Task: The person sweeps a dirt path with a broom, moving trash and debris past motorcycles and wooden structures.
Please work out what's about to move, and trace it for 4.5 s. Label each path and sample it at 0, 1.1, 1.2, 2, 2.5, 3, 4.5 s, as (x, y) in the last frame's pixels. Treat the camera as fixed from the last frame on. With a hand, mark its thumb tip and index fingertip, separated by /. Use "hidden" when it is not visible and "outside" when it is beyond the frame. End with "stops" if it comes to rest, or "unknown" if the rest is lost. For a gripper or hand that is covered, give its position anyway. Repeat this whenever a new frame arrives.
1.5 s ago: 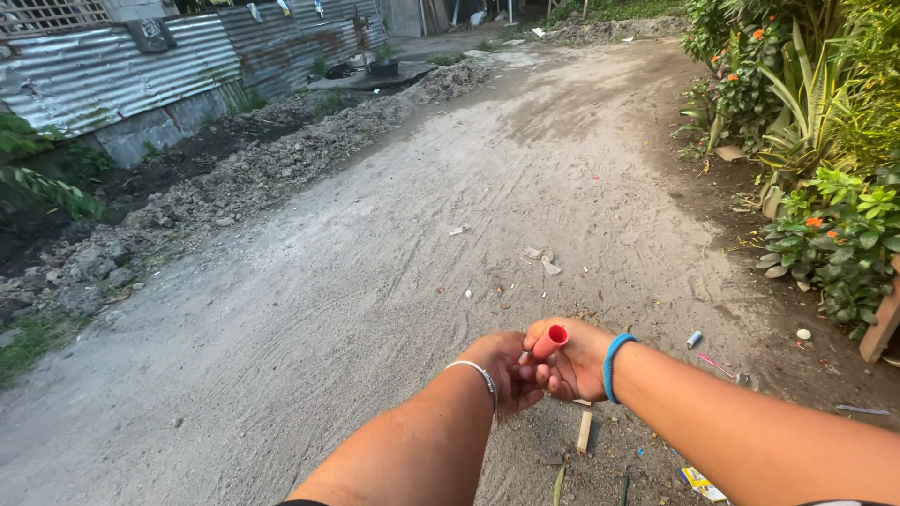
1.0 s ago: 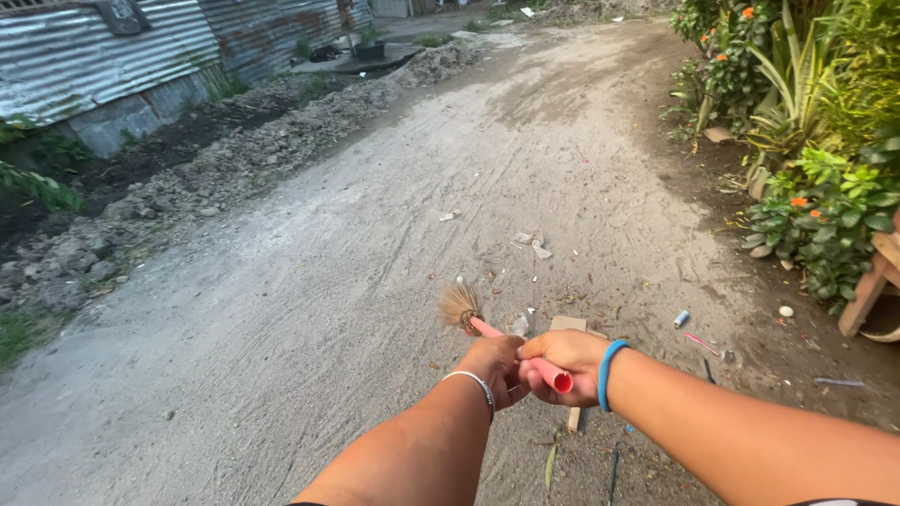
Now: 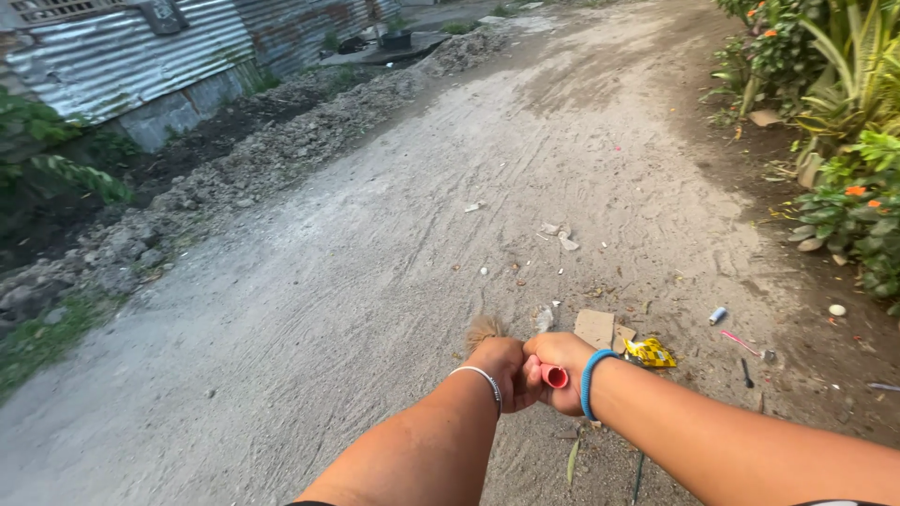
stick broom with pink handle: (546, 371) (579, 361) (583, 362) (598, 358) (549, 357) (589, 359) (621, 339)
large cardboard rectangle: (595, 327) (595, 327) (602, 299) (581, 302) stops
left hand: (529, 355)/(536, 357) (595, 317)/(600, 339) (595, 313)/(597, 336) (604, 315)/(606, 335) (552, 316)/(556, 331) (587, 316)/(598, 337) (622, 301)/(629, 324)
right hand: (520, 354)/(524, 358) (570, 341)/(566, 336) (577, 337)/(572, 333) (595, 329)/(585, 331) (545, 325)/(538, 327) (578, 333)/(570, 332) (602, 316)/(594, 321)

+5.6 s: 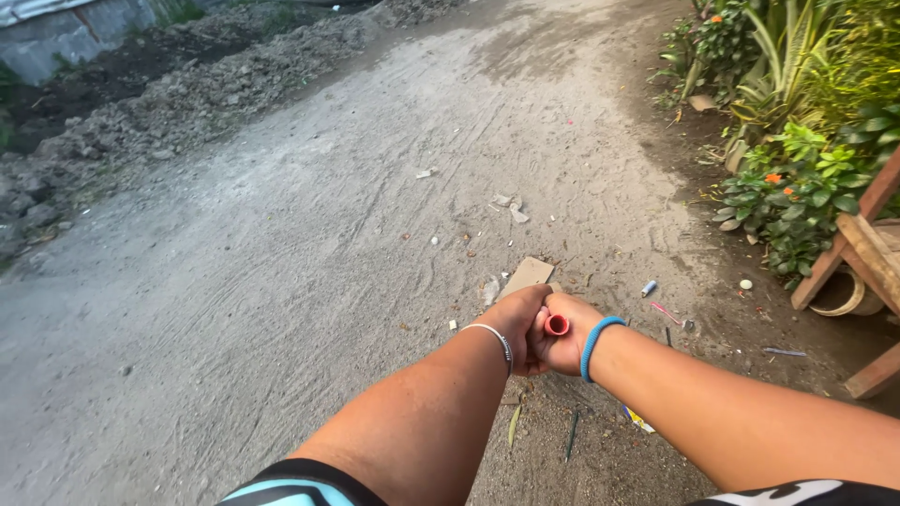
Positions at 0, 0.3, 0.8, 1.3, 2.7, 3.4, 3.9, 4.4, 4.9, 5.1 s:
stick broom with pink handle: (555, 325) (541, 322) (535, 311) (557, 303) (591, 332) (616, 362) (553, 281) (485, 352) (455, 321) (466, 368)
yellow snack bag: (590, 314) (590, 314) (590, 314) hidden (581, 285) (562, 288) stops
white and yellow sachet: (638, 419) (638, 419) (638, 419) (638, 419) hidden hidden (505, 265) (464, 260) stops
left hand: (553, 289)/(560, 315) (534, 287)/(545, 310) (529, 275)/(539, 298) (550, 269)/(561, 292) (604, 283)/(602, 301) (653, 329)/(658, 361) (607, 287)/(601, 303) (520, 320)/(524, 346) (477, 331)/(468, 351) (448, 349)/(439, 365)
right hand: (535, 303)/(524, 313) (517, 302)/(510, 309) (513, 298)/(507, 301) (532, 287)/(527, 296) (571, 291)/(555, 298) (626, 348)/(613, 345) (580, 294)/(563, 300) (497, 334)/(483, 333) (449, 335)/(437, 333) (418, 353)/(417, 346)

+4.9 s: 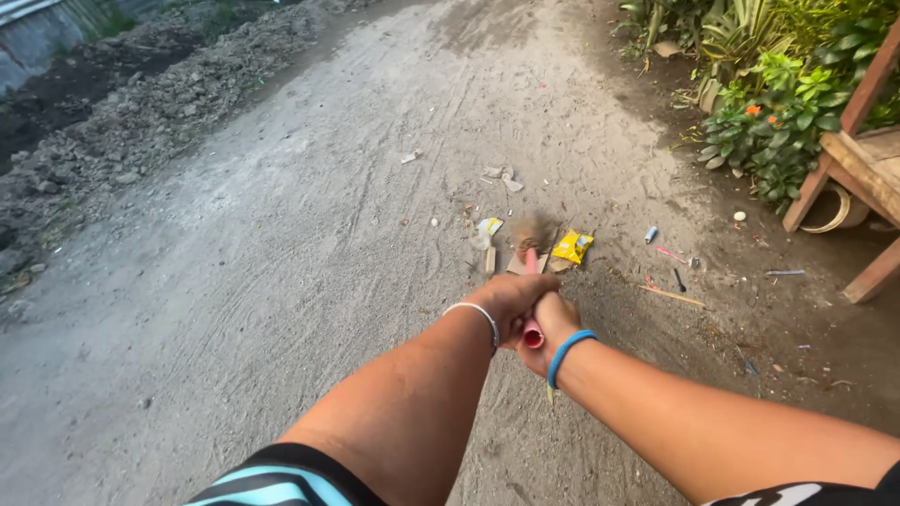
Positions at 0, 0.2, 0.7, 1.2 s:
stick broom with pink handle: (532, 274) (561, 314) (462, 298) (604, 354)
left hand: (558, 279)/(550, 301) (540, 298)/(533, 315) (495, 300)/(487, 316) (575, 339)/(569, 360)
right hand: (528, 289)/(513, 290) (508, 308)/(501, 303) (465, 302)/(453, 305) (551, 342)/(543, 344)

